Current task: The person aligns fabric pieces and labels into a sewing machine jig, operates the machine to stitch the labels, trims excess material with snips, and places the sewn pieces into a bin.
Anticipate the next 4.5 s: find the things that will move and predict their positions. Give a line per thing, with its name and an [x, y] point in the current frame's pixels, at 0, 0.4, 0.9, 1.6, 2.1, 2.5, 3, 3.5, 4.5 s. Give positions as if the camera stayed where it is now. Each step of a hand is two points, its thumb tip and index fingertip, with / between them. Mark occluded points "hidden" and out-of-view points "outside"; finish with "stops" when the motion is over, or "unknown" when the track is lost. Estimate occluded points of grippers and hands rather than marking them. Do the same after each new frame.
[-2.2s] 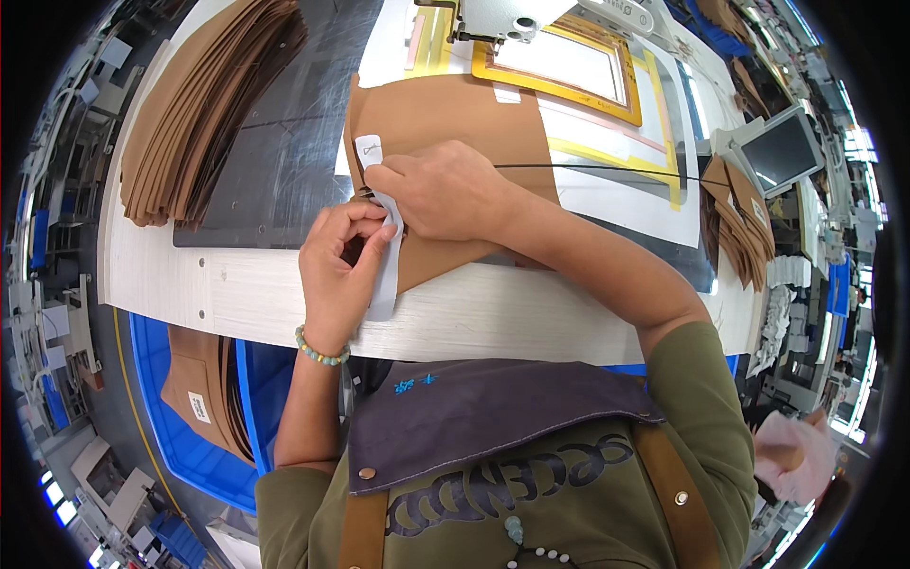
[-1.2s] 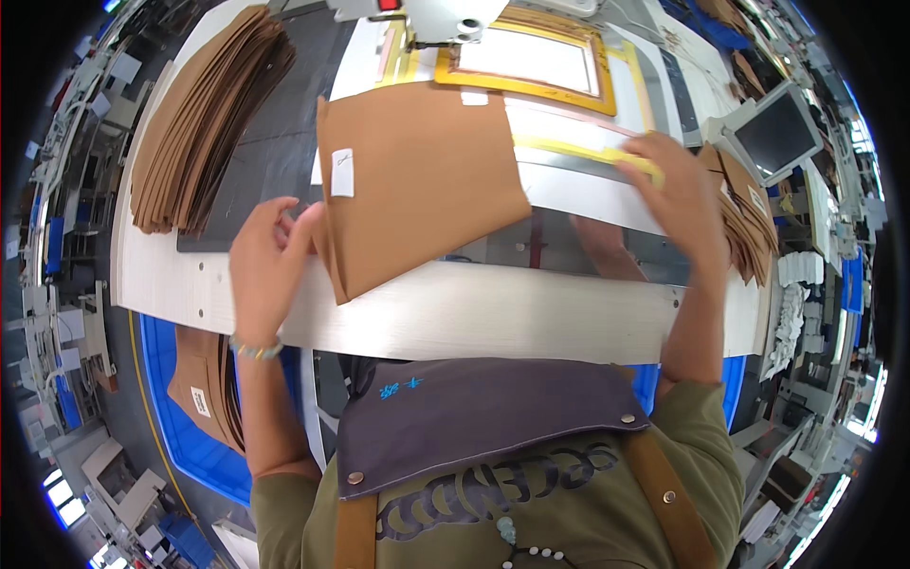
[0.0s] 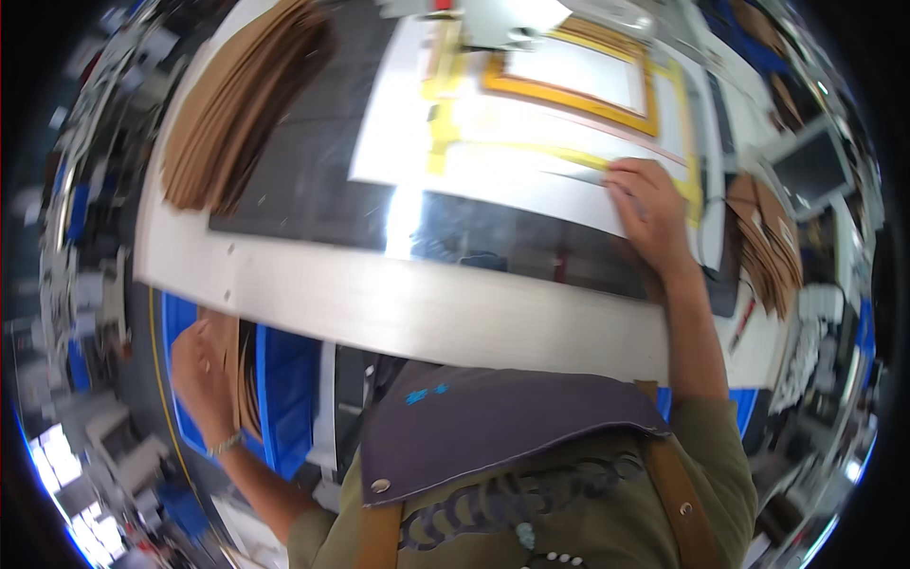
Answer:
red and black thread snips: [742, 324] [742, 324] [742, 326] [741, 328] [739, 325] [810, 310] outside outside outside
right hand: [616, 189]/[615, 178] [651, 176]/[647, 158] [727, 150]/[729, 131] [732, 365]/[736, 335] [734, 347]/[735, 321] [805, 312]/[794, 286] outside outside outside

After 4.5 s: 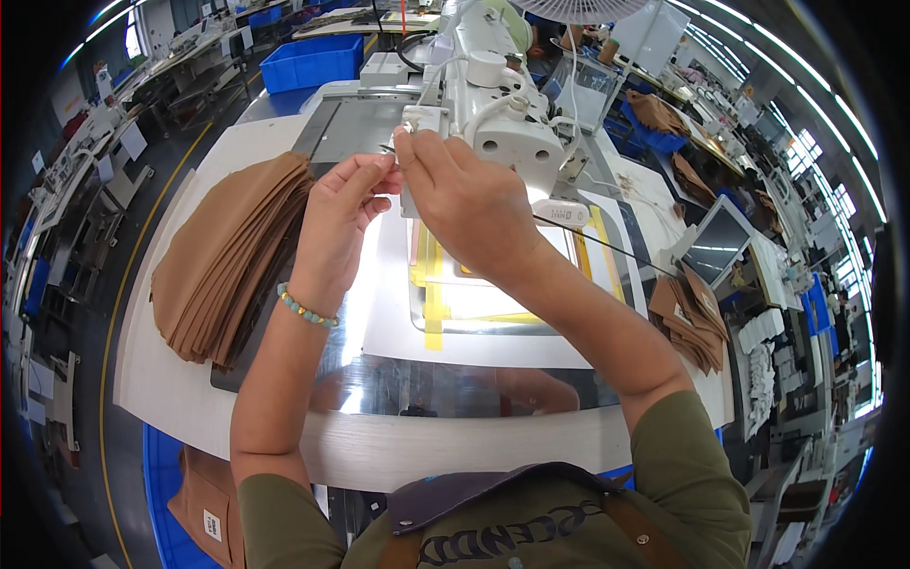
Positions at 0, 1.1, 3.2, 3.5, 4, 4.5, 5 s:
red and black thread snips: [390, 149] [575, 372] stops
small white tape piece: [394, 156] [541, 337] hidden hidden hidden [560, 271] hidden
left hand: [376, 162]/[394, 165] [525, 350]/[529, 340] [570, 338]/[570, 290] [538, 323]/[548, 301] [525, 315]/[543, 297] [531, 289]/[542, 278] [536, 348]/[548, 316]
right hand: [426, 178]/[409, 138] [560, 348]/[563, 339] [610, 318]/[599, 296] [557, 402]/[548, 354] [605, 309]/[600, 284] [566, 268]/[567, 271] [562, 266]/[560, 272]

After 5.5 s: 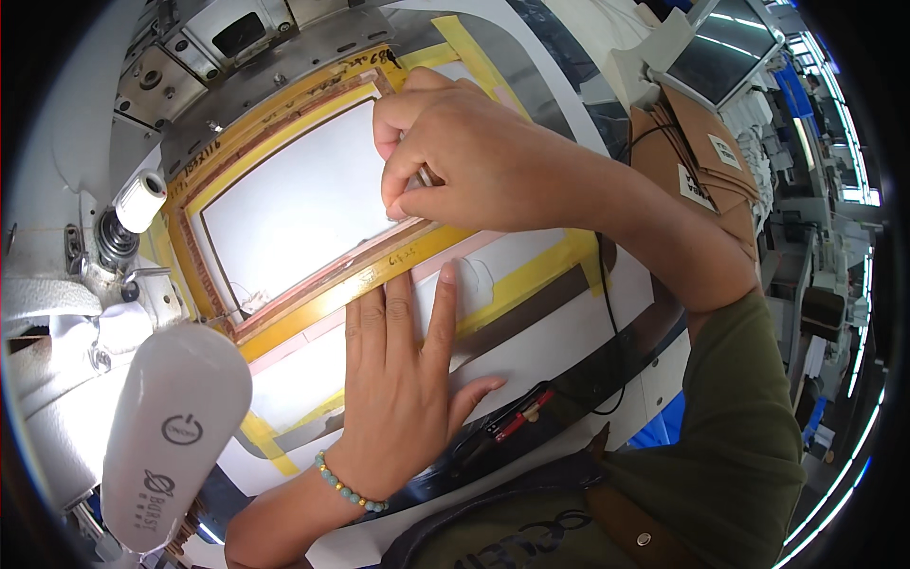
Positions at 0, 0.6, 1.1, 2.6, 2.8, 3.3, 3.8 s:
left hand: [493, 381]/[441, 266] [492, 364]/[434, 261] [503, 388]/[473, 314] [479, 375]/[489, 326] [480, 377]/[490, 327] stops
right hand: [404, 203]/[405, 203] [395, 165]/[410, 154] [393, 201]/[396, 205] [406, 182]/[407, 198] [405, 189]/[404, 201] [415, 193]/[421, 196] [396, 193]/[404, 190]

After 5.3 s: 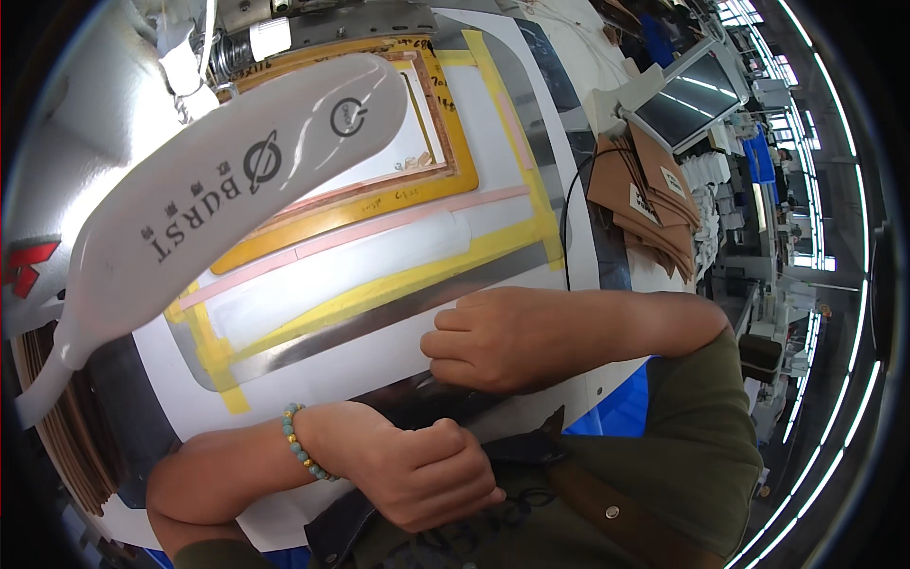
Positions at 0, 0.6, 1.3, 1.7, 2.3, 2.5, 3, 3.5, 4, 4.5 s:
left hand: [498, 487]/[438, 464] [492, 459]/[446, 436] [493, 447]/[450, 427] [491, 444]/[450, 425] [487, 444]/[451, 424] [488, 443]/[452, 424] [488, 441]/[451, 425] [487, 439]/[449, 425] [487, 436]/[448, 419] [489, 433]/[450, 415]
right hand: [473, 370]/[473, 364] [405, 130]/[420, 115] [392, 160]/[410, 130] [387, 158]/[411, 128] [395, 149]/[412, 124] [393, 148]/[414, 124] [395, 161]/[413, 128] [396, 156]/[432, 119] [397, 170]/[414, 133] [385, 166]/[405, 132]

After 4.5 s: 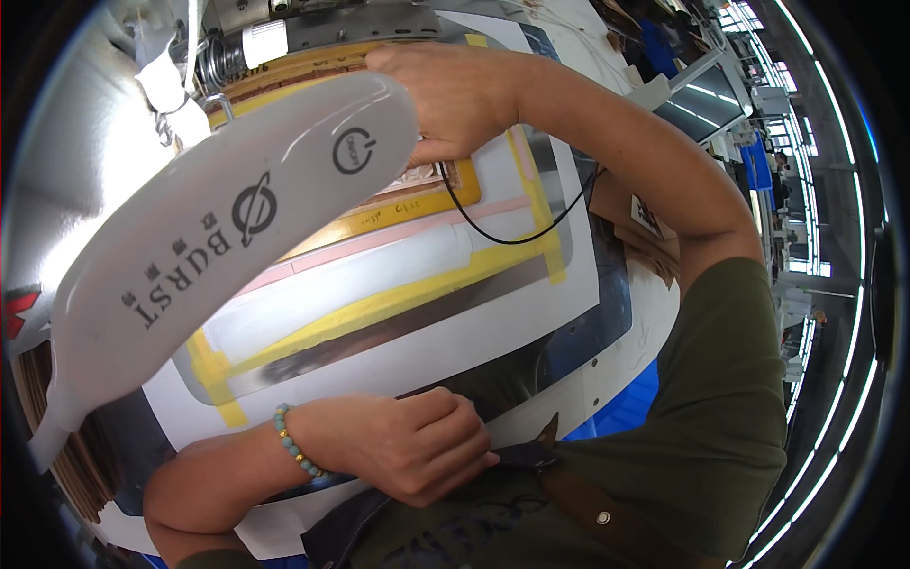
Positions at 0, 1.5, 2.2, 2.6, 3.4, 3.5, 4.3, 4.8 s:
red and black thread snips: hidden hidden [477, 74] [481, 30] [369, 79] [373, 71] [594, 194] [608, 192]
left hand: [486, 446]/[447, 429] [480, 445]/[448, 429] [478, 439]/[445, 424] [470, 430]/[437, 420] [466, 425]/[438, 415] [466, 423]/[438, 413] [345, 420]/[347, 407] [257, 308]/[235, 277]
right hand: [383, 173]/[405, 138] [393, 171]/[413, 133] [472, 103]/[494, 78] [472, 83]/[488, 42] [378, 164]/[376, 80] [380, 135]/[389, 63] [574, 200]/[574, 171] [402, 293]/[382, 256]

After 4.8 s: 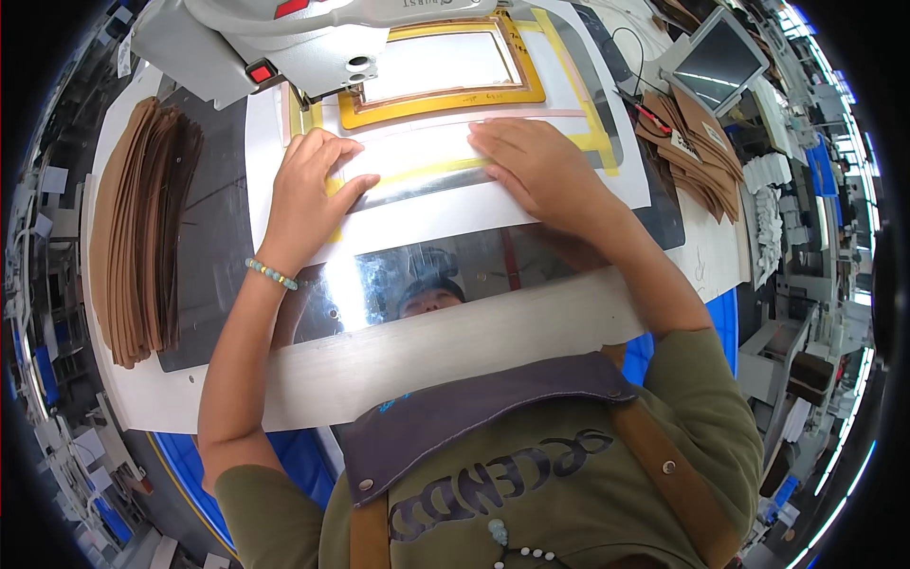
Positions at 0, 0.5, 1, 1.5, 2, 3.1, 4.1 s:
left hand: [366, 178]/[353, 150] [364, 166]/[352, 169] [364, 167]/[359, 159] [371, 167]/[364, 168] [359, 172]/[362, 150] [370, 175]/[346, 124] [364, 172]/[341, 127]
right hand: [488, 169]/[474, 138] [403, 169]/[401, 151] [404, 150]/[412, 146] [404, 162]/[395, 149] [446, 77]/[435, 69] [384, 104]/[380, 102] [494, 95]/[494, 88]

